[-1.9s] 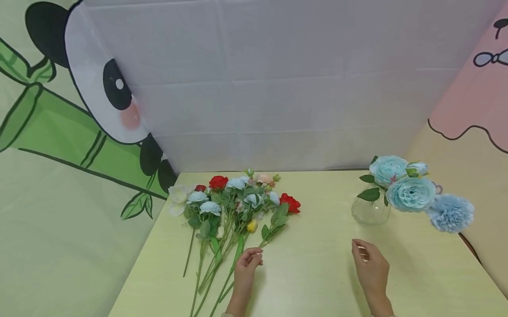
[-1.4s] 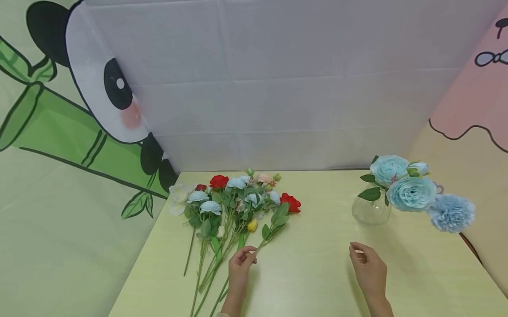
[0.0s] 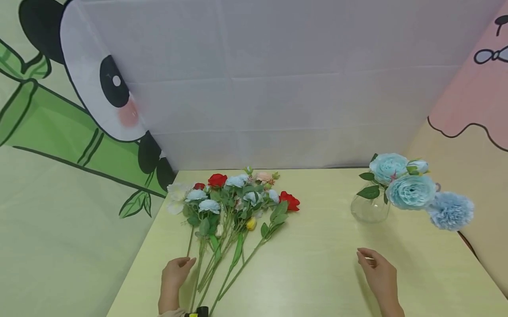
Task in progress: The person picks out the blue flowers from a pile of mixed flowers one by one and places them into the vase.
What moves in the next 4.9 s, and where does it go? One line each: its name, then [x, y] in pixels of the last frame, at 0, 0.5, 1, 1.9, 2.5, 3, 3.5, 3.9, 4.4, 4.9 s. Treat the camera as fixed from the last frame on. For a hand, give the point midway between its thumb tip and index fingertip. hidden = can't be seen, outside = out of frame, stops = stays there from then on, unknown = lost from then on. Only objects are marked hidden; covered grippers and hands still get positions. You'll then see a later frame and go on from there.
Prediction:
light blue peony stem with two blooms and a bud: [203, 211] [203, 211] [204, 211] [189, 194] [183, 184] [199, 186] [215, 184] [228, 178] [269, 184] [294, 186]
left hand: [186, 257] [194, 256] [197, 256] [191, 239] [195, 231] [217, 233] [229, 233] [245, 228] [265, 236] [283, 240]

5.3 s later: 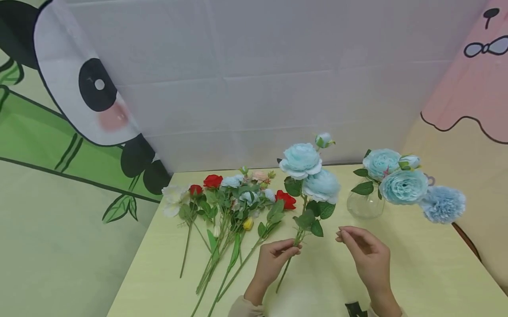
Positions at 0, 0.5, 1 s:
light blue peony stem with two blooms and a bud: [310, 191] [323, 199] [325, 204]
left hand: [291, 244] [301, 251] [302, 252]
right hand: [333, 231] [326, 224] [321, 218]

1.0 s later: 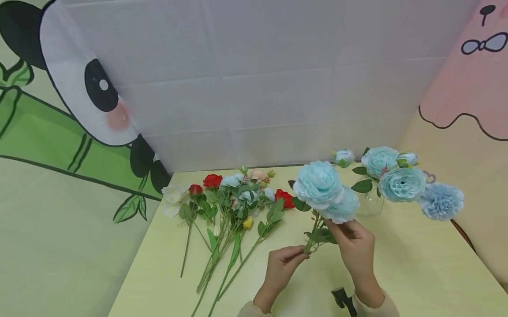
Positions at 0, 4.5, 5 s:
left hand: [301, 251] [295, 266] [294, 264]

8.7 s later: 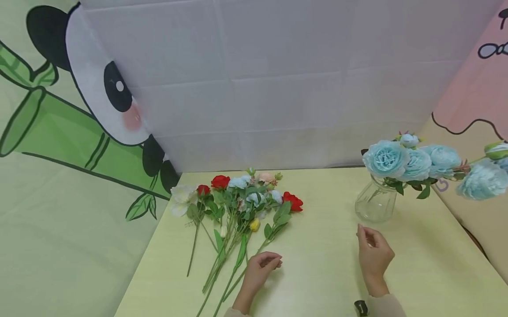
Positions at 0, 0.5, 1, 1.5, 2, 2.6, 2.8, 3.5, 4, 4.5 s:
light blue peony stem with two blooms and a bud: [240, 194] [240, 194] [240, 194] [240, 194] [240, 194] [240, 194] [240, 194] [239, 194] [236, 189] [231, 175]
left hand: [274, 257] [270, 256] [256, 250] [225, 241] [214, 240] [216, 238] [217, 237] [220, 240] [218, 236] [219, 227]
right hand: [352, 227] [338, 238] [335, 242] [337, 243] [340, 242] [341, 242] [341, 242] [343, 245] stops

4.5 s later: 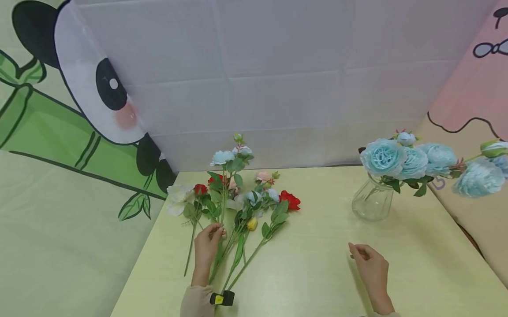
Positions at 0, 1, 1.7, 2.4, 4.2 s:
light blue peony stem with two blooms and a bud: [229, 173] [219, 162] [266, 170] [305, 185] [358, 225]
left hand: [216, 226] [227, 224] [245, 231] [266, 241] [283, 257]
right hand: [342, 245] [341, 245] [335, 241] [328, 240] [349, 226]

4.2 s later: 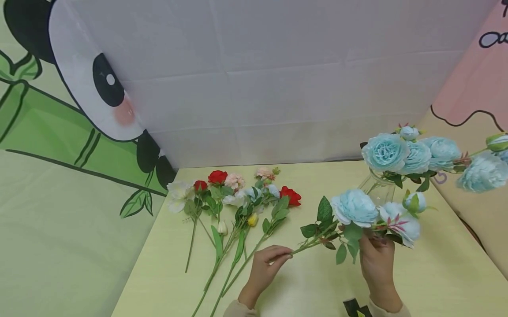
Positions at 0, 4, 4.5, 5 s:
light blue peony stem with two blooms and a bud: [359, 221] hidden hidden [410, 160]
left hand: [284, 254] [276, 255] stops

